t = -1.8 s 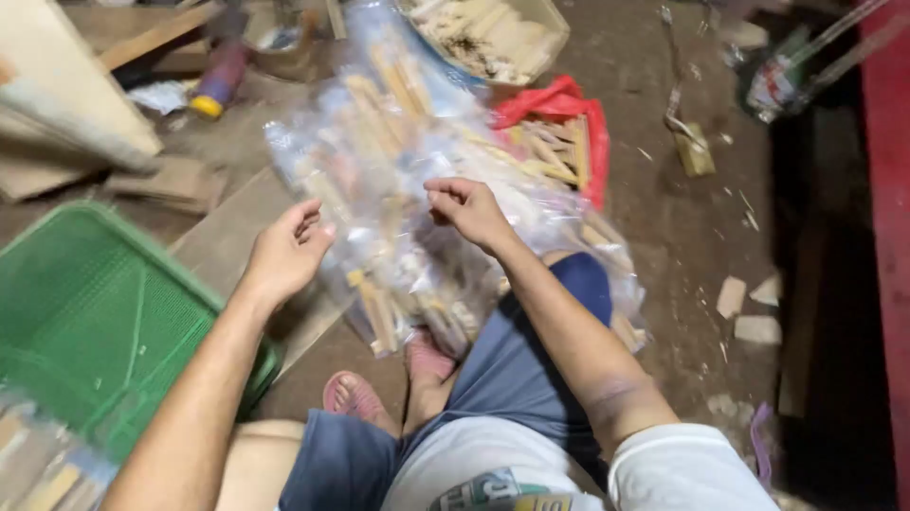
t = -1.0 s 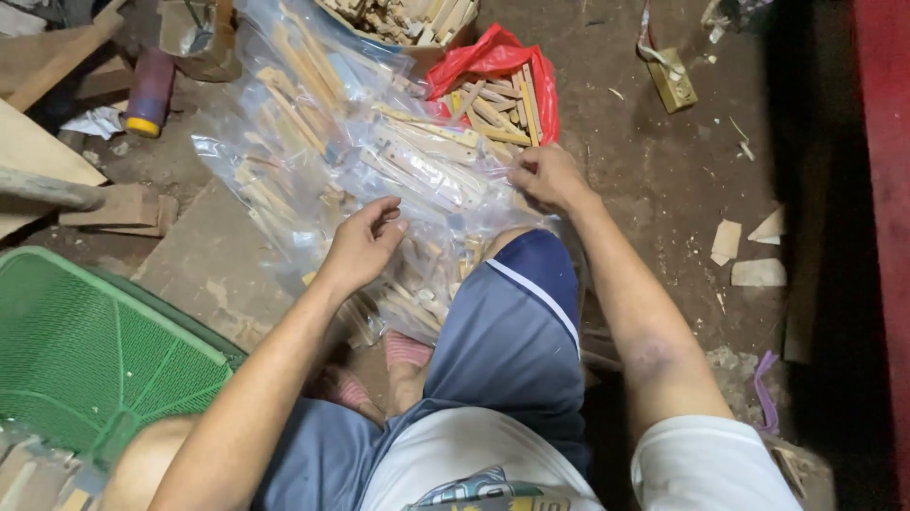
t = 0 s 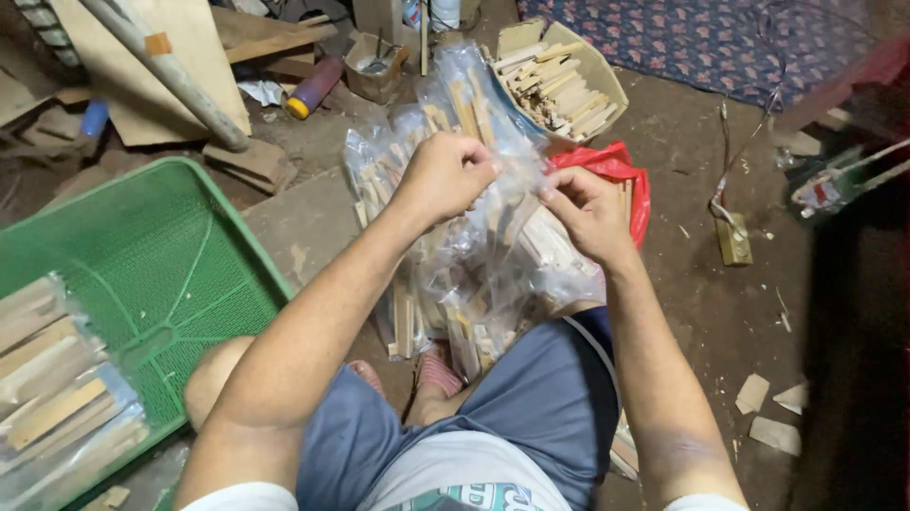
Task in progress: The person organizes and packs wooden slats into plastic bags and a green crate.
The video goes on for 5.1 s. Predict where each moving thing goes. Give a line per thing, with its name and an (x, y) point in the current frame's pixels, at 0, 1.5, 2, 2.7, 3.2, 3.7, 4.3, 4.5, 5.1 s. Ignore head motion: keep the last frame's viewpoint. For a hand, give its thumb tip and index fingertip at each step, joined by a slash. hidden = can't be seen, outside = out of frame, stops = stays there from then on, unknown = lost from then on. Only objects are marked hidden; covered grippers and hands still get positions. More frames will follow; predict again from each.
clear plastic bag of wooden slats: (495, 220) (447, 251) (443, 255) (462, 258) (474, 240) (490, 225) (505, 229) (494, 225) (485, 227)
yellowish wooden slat: (619, 207) (619, 207) (619, 207) (619, 207) (619, 207) (619, 207) (625, 218) (658, 174) (522, 187)
left hand: (484, 170)/(491, 173) (448, 210)/(449, 212) (448, 214)/(451, 226) (460, 211)/(462, 220) (460, 206)/(450, 207) (493, 168)/(488, 175) (519, 169)/(514, 180) (517, 167)/(509, 180) (509, 158)/(501, 174)
right hand: (544, 194)/(544, 188) (476, 241)/(464, 206) (455, 245)/(454, 221) (466, 247)/(499, 196) (487, 197)/(489, 197) (623, 232)/(622, 236) (618, 252)/(626, 258) (682, 207)/(681, 205) (517, 190)/(522, 186)

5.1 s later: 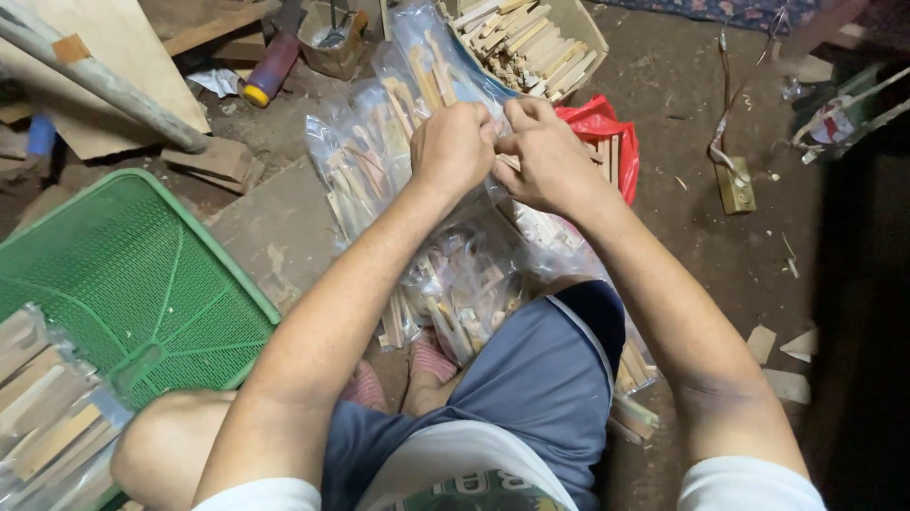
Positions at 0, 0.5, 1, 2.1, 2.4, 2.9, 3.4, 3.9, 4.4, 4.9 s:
clear plastic bag of wooden slats: (469, 206) (476, 195) (478, 190) (436, 153) (445, 102) (466, 73) (476, 74) (473, 88) (477, 67) (479, 61)
tan wooden slat: (614, 159) (614, 159) (635, 171) hidden hidden hidden hidden hidden hidden hidden
pale wooden slat: hidden hidden hidden hidden hidden (570, 63) outside (494, 42) hidden hidden
left hand: (488, 128)/(482, 146) (492, 132)/(488, 143) (488, 131)/(487, 138) (442, 61)/(437, 82) (443, 17)/(442, 33) (467, 8)/(469, 22) (475, 13)/(479, 26) (477, 17)/(480, 31) (480, 1)/(483, 7) outside/(486, 2)
right hand: (498, 162)/(503, 157) (623, 193)/(625, 193) (629, 192)/(632, 198) (641, 23)/(643, 28) (564, 88)/(568, 95) (543, 73)/(571, 85) (633, 14)/(626, 34) (492, 45)/(521, 69) (534, 73)/(552, 60) (553, 57)/(559, 66)

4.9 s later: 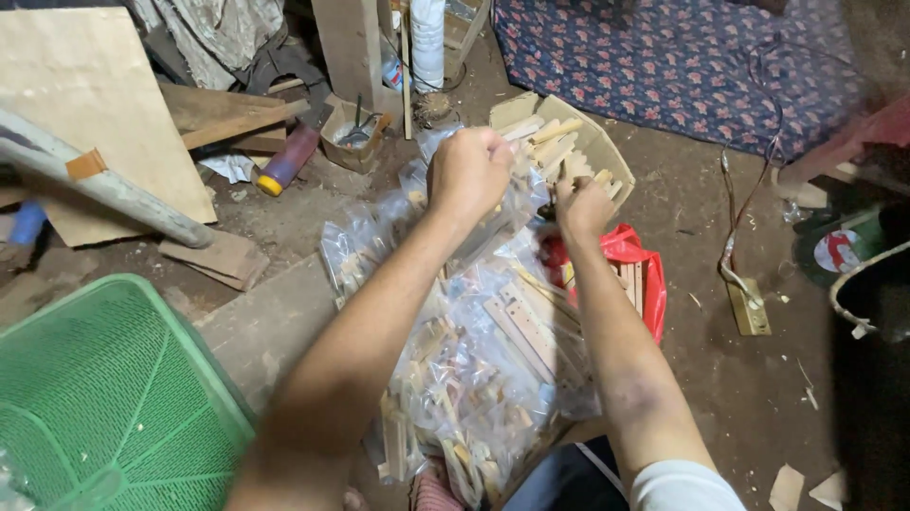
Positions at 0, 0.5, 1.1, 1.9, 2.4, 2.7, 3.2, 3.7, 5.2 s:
clear plastic bag of wooden slats: (500, 213) (493, 228) (482, 233) (390, 356) (371, 392) (356, 407) outside (305, 399) outside
left hand: (508, 153)/(511, 159) (506, 160)/(512, 164) (480, 158)/(489, 167) (270, 380)/(377, 335) (301, 383)/(356, 359) (285, 395)/(346, 367) (292, 444)/(343, 388) (376, 428)/(360, 384) outside
right hand: (565, 183)/(570, 189) (607, 159)/(601, 156) (532, 194)/(556, 165) (449, 303)/(448, 269) (470, 269)/(458, 267) (363, 455)/(356, 404) (329, 407)/(329, 368) (392, 347)/(404, 272) outside

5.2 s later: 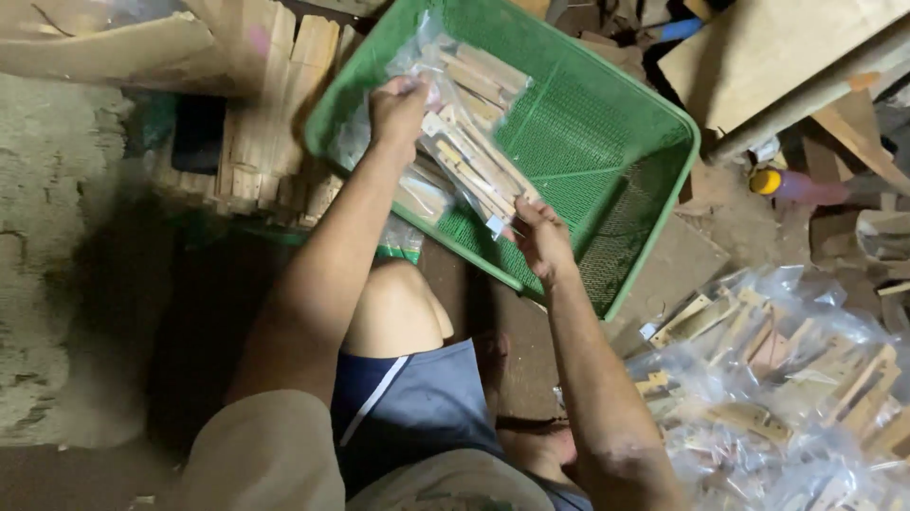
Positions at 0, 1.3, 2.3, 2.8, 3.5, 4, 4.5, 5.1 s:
clear plastic bag of wooden slats: (462, 149) (538, 159) stops
left hand: (425, 85)/(426, 83) (872, 364)/(843, 389) (863, 462)/(851, 456) outside (801, 486)/(789, 483) (792, 480)/(780, 477) (780, 475)/(767, 471) (792, 500)/(777, 495)
right hand: (524, 200)/(522, 207) (761, 402)/(832, 404) outside outside outside outside outside outside

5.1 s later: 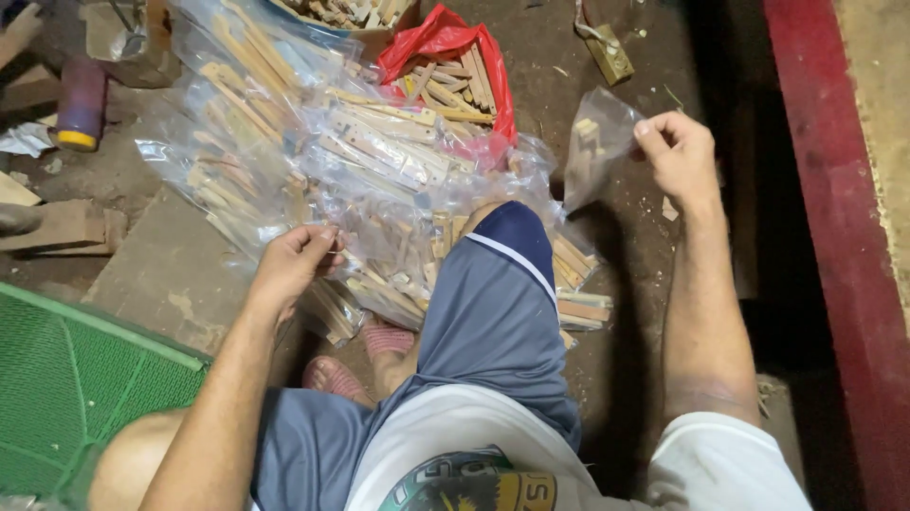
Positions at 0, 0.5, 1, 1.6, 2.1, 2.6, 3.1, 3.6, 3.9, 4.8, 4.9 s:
clear plastic bag of wooden slats: (594, 149) (392, 73) (277, 164) (301, 168) (302, 188) (315, 188) (317, 196) (324, 197) (332, 198) (301, 157) (302, 156)
brown wooden slat: hidden hidden hidden hidden hidden hidden (441, 82) (441, 82) (441, 82) (496, 75) (497, 67)
left hand: (330, 233)/(339, 233) (430, 172)/(368, 74) (299, 181)/(287, 158) (334, 221)/(322, 201) (275, 168)/(280, 144) (306, 132)/(314, 141) (288, 130)/(306, 140) (298, 135)/(310, 149) (298, 146)/(303, 156) (268, 103)/(278, 103) (279, 105)/(287, 106)
right hand: (643, 129)/(640, 136) outside (348, 198)/(350, 200) (387, 79)/(350, 96) (319, 135)/(322, 136) (354, 120)/(339, 98) (343, 203)/(359, 191) (350, 133)/(345, 129) (355, 119)/(349, 115) (511, 107)/(524, 110) (522, 84)/(527, 87)

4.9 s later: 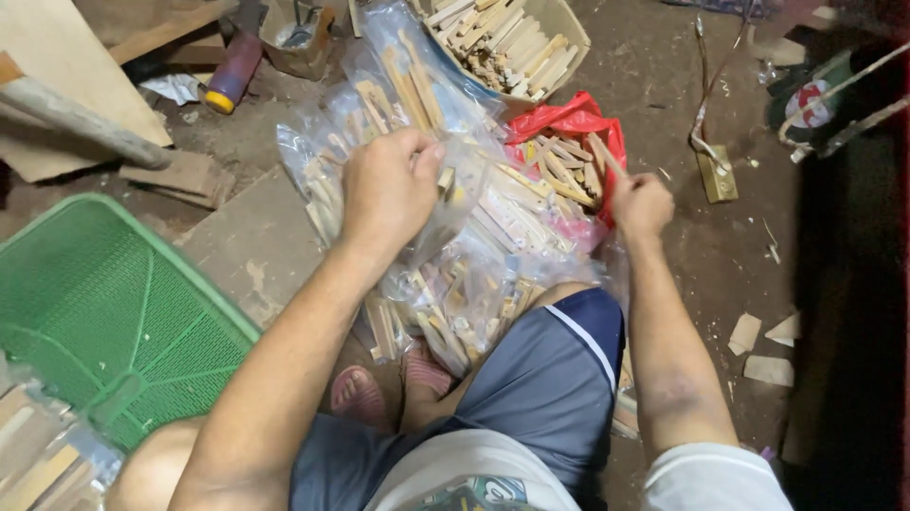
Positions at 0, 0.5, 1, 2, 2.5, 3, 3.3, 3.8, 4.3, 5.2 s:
clear plastic bag of wooden slats: (444, 206) (443, 221) (457, 212) (453, 191) (448, 208) (453, 192) (436, 119) (447, 24) (439, 36) (437, 60)
brown wooden slat: (609, 159) (505, 177) hidden hidden hidden hidden hidden hidden hidden hidden
brown wooden slat: hidden hidden hidden (612, 156) (483, 161) hidden hidden hidden hidden hidden
pale wooden slat: hidden hidden hidden hidden hidden hidden hidden hidden (552, 55) (473, 33)
left hand: (441, 156)/(443, 158) (450, 153)/(450, 162) (455, 153)/(462, 154) (459, 124)/(466, 126) (457, 128)/(460, 137) (456, 129)/(458, 133) (446, 20)/(447, 30) outside outside (432, 2)/(435, 16)
right hand: (627, 182)/(630, 184) (578, 165)/(580, 147) (531, 124)/(523, 116) (641, 163)/(641, 166) (523, 140)/(529, 139) (534, 127)/(527, 123) (552, 75)/(552, 75) (520, 27)/(519, 36) (509, 43)/(520, 60) (517, 22)/(523, 2)

